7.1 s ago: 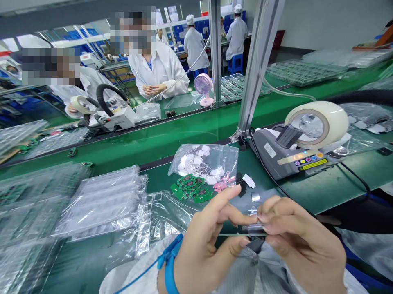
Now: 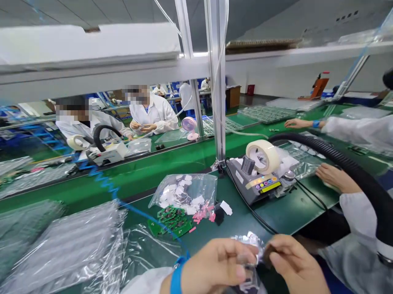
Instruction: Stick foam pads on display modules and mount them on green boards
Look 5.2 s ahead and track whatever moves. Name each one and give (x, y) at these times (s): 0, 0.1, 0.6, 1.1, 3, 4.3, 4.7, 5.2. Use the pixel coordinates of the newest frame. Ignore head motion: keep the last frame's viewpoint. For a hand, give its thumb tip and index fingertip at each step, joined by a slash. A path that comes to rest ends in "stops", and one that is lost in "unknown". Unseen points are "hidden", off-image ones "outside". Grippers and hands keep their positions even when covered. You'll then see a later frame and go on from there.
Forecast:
dark display panel: (268, 256) (238, 263) (197, 251) (200, 251) (189, 242) (186, 255) (192, 252) (195, 253)
clear plastic display frame: (248, 276) (226, 280) (180, 276) (187, 285) (181, 264) (161, 274) (182, 289) (189, 286)
left hand: (252, 281)/(257, 266) (222, 289)/(234, 274) (174, 285)/(192, 269) (187, 289)/(196, 277) (172, 264)/(191, 252) (155, 276)/(176, 269) outside/(193, 285) outside/(196, 272)
right hand: (262, 259)/(259, 255) (243, 260)/(240, 257) (208, 242)/(208, 245) (205, 242)/(209, 254) unknown

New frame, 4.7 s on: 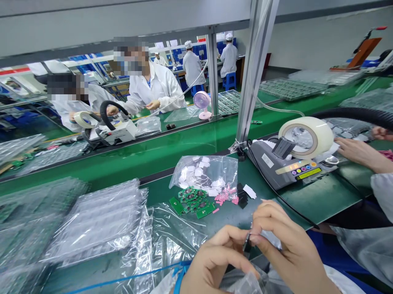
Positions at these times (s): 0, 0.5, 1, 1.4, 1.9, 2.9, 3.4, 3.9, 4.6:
dark display panel: (247, 243) (244, 241) (229, 232) (244, 234) (251, 228) (230, 225) (205, 219) (201, 220) (210, 234)
clear plastic display frame: (247, 286) (250, 278) (219, 248) (229, 249) (226, 253) (229, 225) (205, 220) (201, 221) (210, 235)
left hand: outside/(260, 282) outside/(258, 266) (212, 254)/(228, 240) (220, 253)/(238, 243) (221, 261)/(235, 245) (235, 231)/(222, 236) (198, 215)/(205, 209) (194, 215)/(202, 211) (201, 230)/(216, 218)
right hand: (252, 233)/(256, 242) (249, 229)/(252, 239) (263, 242)/(267, 255) (262, 240)/(257, 219) (255, 237)/(251, 222) (234, 233)/(239, 226) (251, 204)/(250, 204) (236, 201)/(240, 202) (214, 209)/(216, 207)

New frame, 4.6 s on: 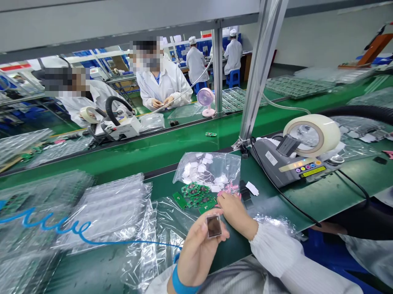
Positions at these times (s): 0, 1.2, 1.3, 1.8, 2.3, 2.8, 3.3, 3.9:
dark display panel: (214, 226) (237, 239) (232, 237) (222, 225) (240, 231) (252, 246) (252, 241) (247, 229)
clear plastic display frame: (214, 227) (237, 240) (232, 238) (222, 226) (240, 232) (252, 247) (252, 242) (247, 230)
pink foam strip: hidden (236, 228) (231, 227) (219, 216) (239, 220) (248, 234) (249, 230) (243, 218)
white backing pad: (254, 190) (254, 190) (254, 190) (252, 189) (260, 225) (267, 238) (264, 233) (261, 224)
left hand: (205, 221)/(220, 212) (233, 231)/(247, 234) (226, 229)/(239, 225) (216, 221)/(227, 218) (232, 222)/(251, 224) (246, 248)/(262, 239) (249, 242)/(257, 233) (240, 229)/(256, 224)
right hand: (216, 204)/(218, 202) (243, 221)/(245, 231) (245, 205)/(246, 212) (250, 189)/(254, 189) (267, 223)/(264, 226) (261, 226)/(252, 224) (264, 225)/(256, 227) (275, 222)/(266, 214)

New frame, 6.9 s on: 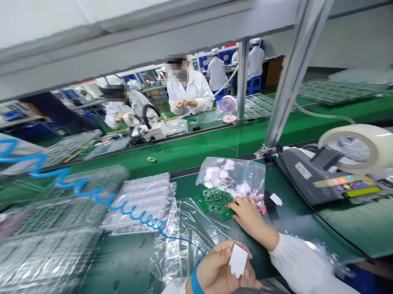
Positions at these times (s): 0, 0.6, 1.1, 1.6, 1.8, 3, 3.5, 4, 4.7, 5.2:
white backing pad: (238, 261) (231, 237) (258, 242) hidden hidden hidden hidden hidden hidden hidden
green circuit board: (228, 212) (250, 230) (278, 238) (272, 264) (274, 265) (276, 267) (270, 251) (271, 231) (274, 237) (273, 236)
left hand: (229, 246)/(250, 257) (223, 226)/(243, 235) (251, 224)/(270, 248) (263, 229)/(279, 256) (262, 230)/(280, 254) (266, 234)/(280, 251) (262, 218)/(284, 231) (279, 247)/(274, 220) (296, 270)/(280, 229) (289, 263)/(277, 227)
right hand: (235, 211)/(228, 209) (252, 238)/(246, 232) (293, 239)/(282, 233) (287, 256)/(280, 263) (286, 256)/(280, 263) (283, 255)/(282, 268) (286, 253)/(276, 254) (288, 243)/(280, 240) (289, 249)/(285, 254) (298, 249)/(284, 247)

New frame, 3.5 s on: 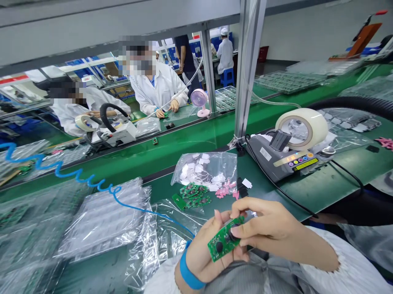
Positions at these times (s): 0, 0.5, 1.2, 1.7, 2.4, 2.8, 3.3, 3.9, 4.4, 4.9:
dark display panel: hidden hidden hidden hidden hidden hidden hidden (265, 208) (255, 207) (240, 208)
clear plastic display frame: hidden hidden hidden hidden hidden hidden hidden (265, 210) (255, 208) (240, 209)
green circuit board: (226, 238) (226, 219) (227, 226) (226, 225) (222, 228) (228, 223) (262, 233) (265, 219) (254, 219) (239, 219)
left hand: (221, 208)/(242, 215) (235, 232)/(232, 208) (245, 251)/(234, 216) (240, 245)/(233, 214) (237, 250)/(229, 217) (241, 238)/(229, 207) unknown
right hand: (241, 236)/(232, 240) (241, 227)/(234, 226) (241, 233)/(236, 238) (247, 230)/(236, 232) (244, 232)/(232, 237) (248, 227)/(235, 232) (273, 242)/(256, 227) (311, 167)/(305, 168) (271, 215)/(272, 227) (247, 201)/(249, 210)

